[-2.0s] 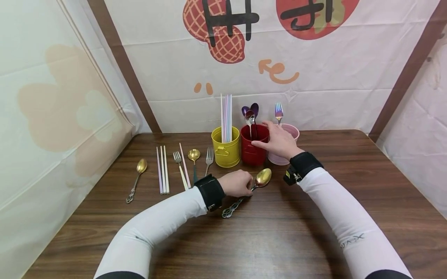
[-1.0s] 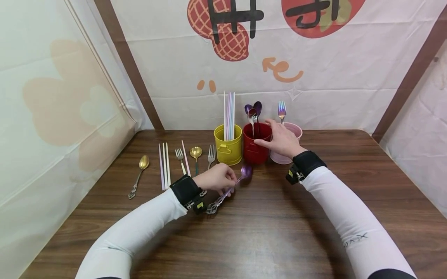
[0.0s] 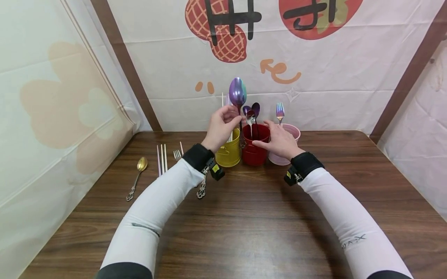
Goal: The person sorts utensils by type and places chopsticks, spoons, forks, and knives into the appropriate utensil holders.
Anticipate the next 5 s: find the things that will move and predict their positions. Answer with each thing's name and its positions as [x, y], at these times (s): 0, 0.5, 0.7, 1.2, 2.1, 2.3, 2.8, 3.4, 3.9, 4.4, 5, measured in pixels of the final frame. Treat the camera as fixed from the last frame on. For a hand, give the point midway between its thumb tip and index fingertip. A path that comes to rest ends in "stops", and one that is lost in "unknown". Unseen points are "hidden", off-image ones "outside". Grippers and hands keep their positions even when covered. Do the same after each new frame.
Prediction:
large iridescent spoon with ornate handle: [240, 110] [244, 104] [247, 114] [250, 126] [245, 125] stops
silver fork with ornate handle: [203, 186] [203, 186] [203, 186] [203, 186] [203, 186] [203, 186] [203, 186] [203, 186] [206, 172] [203, 173] [194, 128]
left hand: [232, 116] [235, 106] [238, 114] [239, 129] [224, 134] [211, 131] [195, 141] [198, 169] [200, 167] [198, 165] [185, 122]

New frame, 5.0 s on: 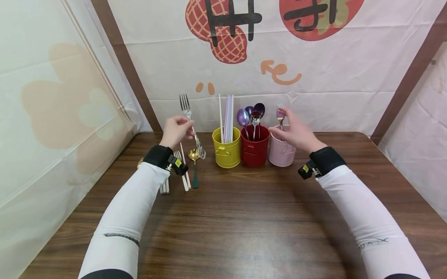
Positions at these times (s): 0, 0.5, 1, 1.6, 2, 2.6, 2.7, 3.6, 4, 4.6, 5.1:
silver fork with ornate handle: [193, 128] [218, 100] [264, 109] [274, 124] [271, 123] [281, 116] stops
gold spoon with green handle: [195, 168] [195, 168] [195, 168] [195, 168] [195, 168] [195, 168] [195, 168] [195, 168] [192, 168] [193, 166] [190, 151]
left hand: [185, 123] [209, 98] [253, 105] [265, 124] [264, 129] [243, 126] [233, 124] [187, 160] [187, 163] [186, 162] [184, 143]
right hand: [265, 119] [283, 127] [278, 133] [278, 133] [278, 133] [278, 133] [278, 133] [278, 133] [278, 133] [277, 134] [278, 129]

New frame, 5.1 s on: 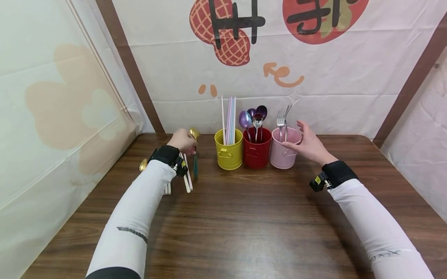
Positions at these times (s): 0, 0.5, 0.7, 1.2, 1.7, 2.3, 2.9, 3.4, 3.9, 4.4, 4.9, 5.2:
gold spoon with green handle: [195, 153] [203, 118] [215, 110] [239, 113] [246, 124] [250, 131] [246, 127] stops
pink chopstick: [188, 170] [188, 170] [188, 170] [188, 170] [188, 170] [188, 170] [188, 170] [188, 170] [188, 170] [186, 167] [187, 162] [184, 151]
left hand: [187, 144] [194, 113] [206, 105] [230, 106] [238, 120] [241, 134] [232, 128] [197, 139] [179, 155] [178, 164] [179, 159] [176, 148]
right hand: [281, 131] [264, 129] [258, 131] stops

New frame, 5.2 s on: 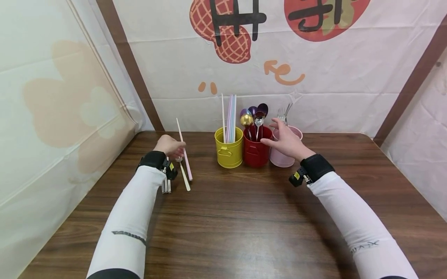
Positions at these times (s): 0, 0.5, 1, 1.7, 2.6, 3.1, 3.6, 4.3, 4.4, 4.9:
pink chopstick: [184, 150] [180, 110] [199, 108] [216, 116] [233, 119] stops
small fork with cream handle: [184, 172] [184, 172] [184, 172] [184, 172] [184, 172] [184, 172] [184, 172] [183, 170] [182, 170] [190, 142]
left hand: [175, 147] [176, 111] [191, 108] [208, 124] [208, 131] [185, 140] [173, 166] [172, 163] [173, 162] [177, 131]
right hand: [257, 129] [235, 129] [228, 135] [228, 134] [228, 134] [228, 134] [228, 134] [228, 134] [228, 134] [235, 130]

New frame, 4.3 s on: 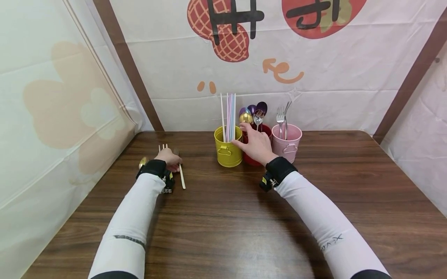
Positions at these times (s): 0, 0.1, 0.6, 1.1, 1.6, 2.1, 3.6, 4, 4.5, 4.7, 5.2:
small fork with cream handle: [181, 169] [180, 169] [188, 140] [201, 105] [243, 106] [260, 111] [287, 113] stops
purple chopstick: [159, 148] [159, 148] [159, 148] [159, 148] [159, 148] [159, 148] [159, 148] [159, 148] [159, 148] [159, 148] [161, 169]
left hand: [172, 163] [172, 161] [175, 130] [192, 103] [232, 104] [249, 107] [242, 129] [200, 134] [160, 154] [150, 160] [150, 166]
right hand: [227, 133] [227, 133] [234, 129] [275, 116] [280, 128] [279, 131] [278, 131] [278, 130] [267, 127] [255, 130] [227, 132]

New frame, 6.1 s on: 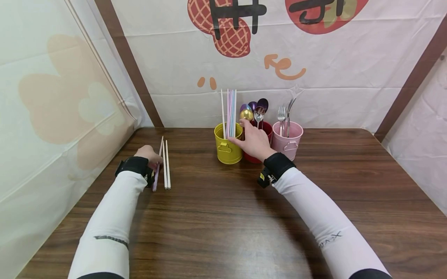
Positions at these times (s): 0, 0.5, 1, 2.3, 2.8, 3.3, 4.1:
purple chopstick: [159, 164] [166, 126] [180, 87] [222, 114] stops
left hand: [150, 162] [157, 123] [179, 96] [203, 127] [167, 143] [155, 160] [155, 163]

